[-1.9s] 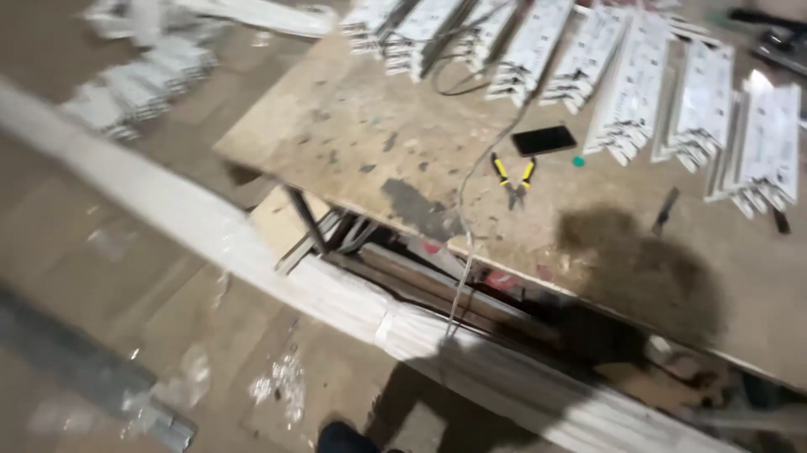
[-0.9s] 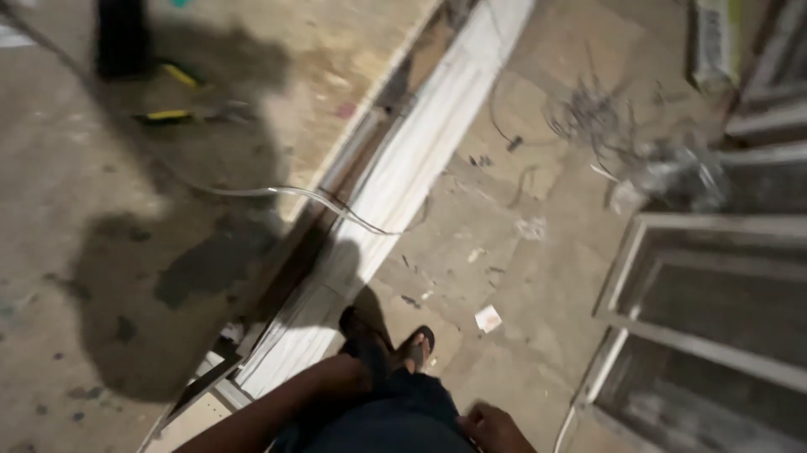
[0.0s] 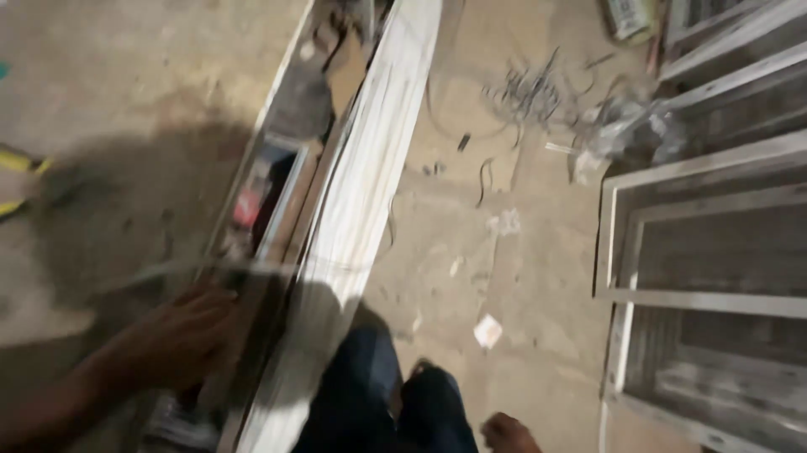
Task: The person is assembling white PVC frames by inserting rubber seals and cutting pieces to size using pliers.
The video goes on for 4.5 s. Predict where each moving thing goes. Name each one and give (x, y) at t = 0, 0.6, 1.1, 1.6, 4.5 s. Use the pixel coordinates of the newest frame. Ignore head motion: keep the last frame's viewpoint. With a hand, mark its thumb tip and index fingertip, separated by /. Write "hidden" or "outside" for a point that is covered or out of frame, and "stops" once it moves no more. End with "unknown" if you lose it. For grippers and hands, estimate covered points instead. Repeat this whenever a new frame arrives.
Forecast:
left hand: (243, 350)/(247, 332) (331, 330)/(334, 313) (339, 314)/(331, 303) (329, 320)/(326, 317) (139, 399)/(88, 349)
right hand: (489, 428)/(492, 436) outside outside outside outside

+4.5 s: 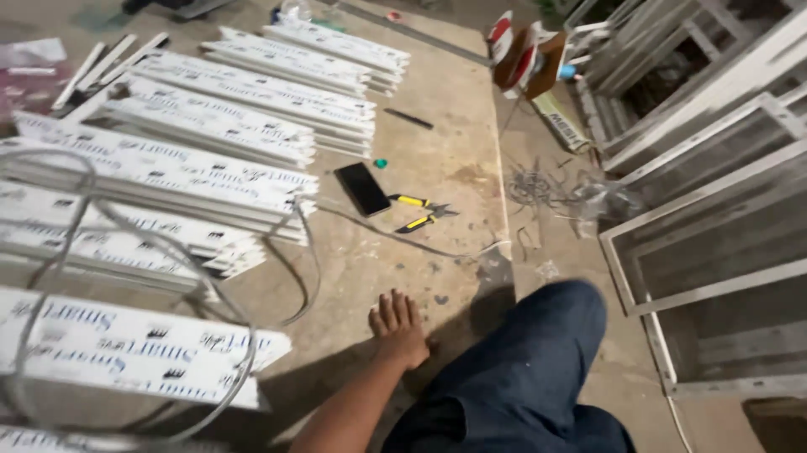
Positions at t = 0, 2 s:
left hand: (428, 336)/(404, 296) (481, 313)/(477, 310)
right hand: (684, 421)/(697, 431) (618, 257)/(612, 249)

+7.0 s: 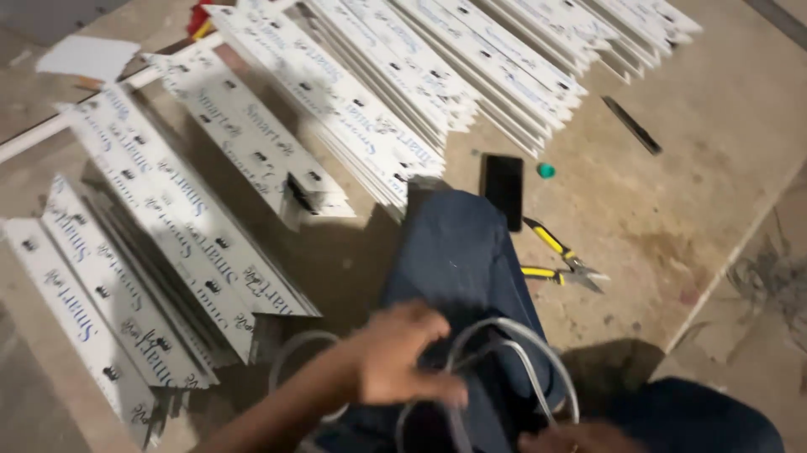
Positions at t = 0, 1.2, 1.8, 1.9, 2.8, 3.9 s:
long grey seal strip: (504, 327) hidden (593, 422) stops
bundle of white mitred PVC profiles: (177, 220) (228, 118) (728, 193) (721, 204) (705, 217) (724, 191)
left hand: (450, 383)/(434, 325) (237, 209)/(255, 209) (706, 212)/(682, 226) (700, 225)/(683, 240) (618, 309)/(606, 269) (663, 245)/(645, 249)
right hand: (564, 447)/(563, 403) (278, 183)/(310, 134) (709, 259)/(696, 254) (700, 266)/(689, 265) (665, 282)/(693, 298) (681, 268)/(711, 268)

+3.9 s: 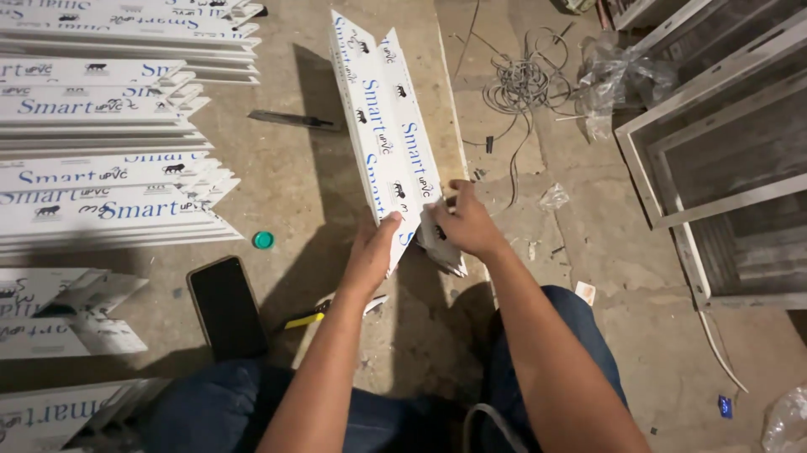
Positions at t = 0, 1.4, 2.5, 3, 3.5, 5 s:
long grey seal strip: (485, 413) (485, 413) (485, 413) (485, 413) (485, 413) (404, 367)
bundle of white mitred PVC profiles: (391, 138) (386, 140) (364, 149) (366, 151) (347, 169) (347, 169)
single white mitred PVC profile: outside outside outside outside outside (454, 432)
left hand: (397, 216)/(396, 215) (375, 205)/(363, 222) (344, 247)/(324, 244) outside outside outside
right hand: (431, 207)/(449, 182) (434, 188)/(430, 204) (423, 208)/(423, 202) (419, 193)/(433, 197) (416, 289)/(444, 306) (493, 416)/(472, 356)

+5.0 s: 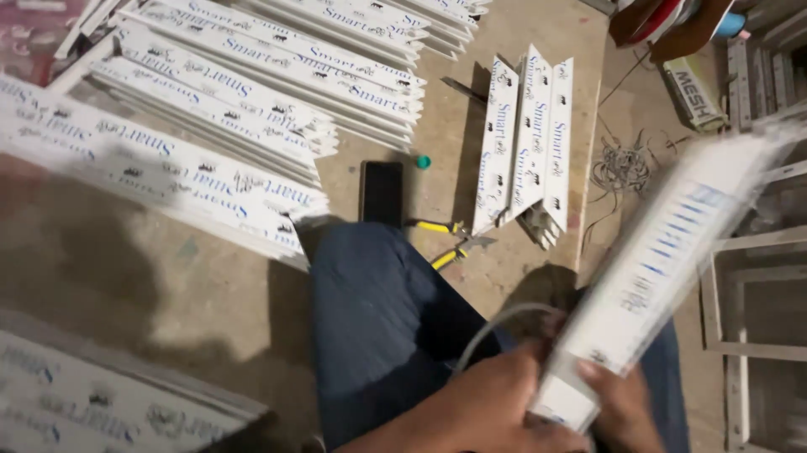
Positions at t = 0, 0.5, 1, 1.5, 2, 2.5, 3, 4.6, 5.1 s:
yellow-handled pliers: (451, 242) (451, 242) (447, 247) (443, 250) (457, 280) (473, 312) (505, 286) stops
long grey seal strip: (504, 315) (471, 270) (463, 292) (494, 309) (543, 334) (503, 305) (503, 299) (562, 363) (599, 364)
single white mitred PVC profile: (649, 271) (647, 248) (619, 345) (627, 394) outside (655, 388) (648, 359) outside outside
left hand: (559, 411)/(524, 313) (507, 375)/(497, 357) (484, 245)/(474, 242) (426, 265)/(428, 258) (465, 290)/(466, 273) (459, 308)/(467, 289) (497, 296)/(500, 277) outside (517, 343)/(508, 357)
right hand: (586, 362)/(570, 326) (587, 339)/(585, 299) (598, 441)/(571, 385) (610, 437)/(580, 384) outside (619, 437)/(594, 374) (607, 421)/(585, 377) outside/(659, 441) unknown

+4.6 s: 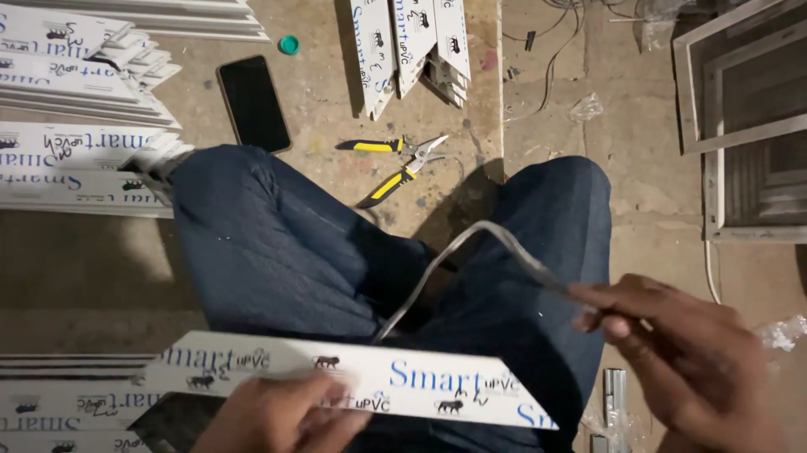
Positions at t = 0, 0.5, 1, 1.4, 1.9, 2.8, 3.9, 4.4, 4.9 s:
long grey seal strip: (485, 228) (518, 224) (647, 187) (588, 289) (621, 255) (583, 331) (578, 299) (530, 298) (529, 306)
single white mitred PVC profile: (347, 377) (356, 378) (356, 378) (356, 378) (363, 345) (393, 246) (384, 276) (385, 280) (392, 285)
left hand: (362, 415)/(358, 380) (389, 236)/(393, 253) (465, 205)/(456, 206) (510, 289)/(484, 287) (459, 385)/(492, 300) (504, 309)/(536, 251) (517, 298)/(521, 238) (546, 254)/(510, 268) (550, 261)/(525, 258)

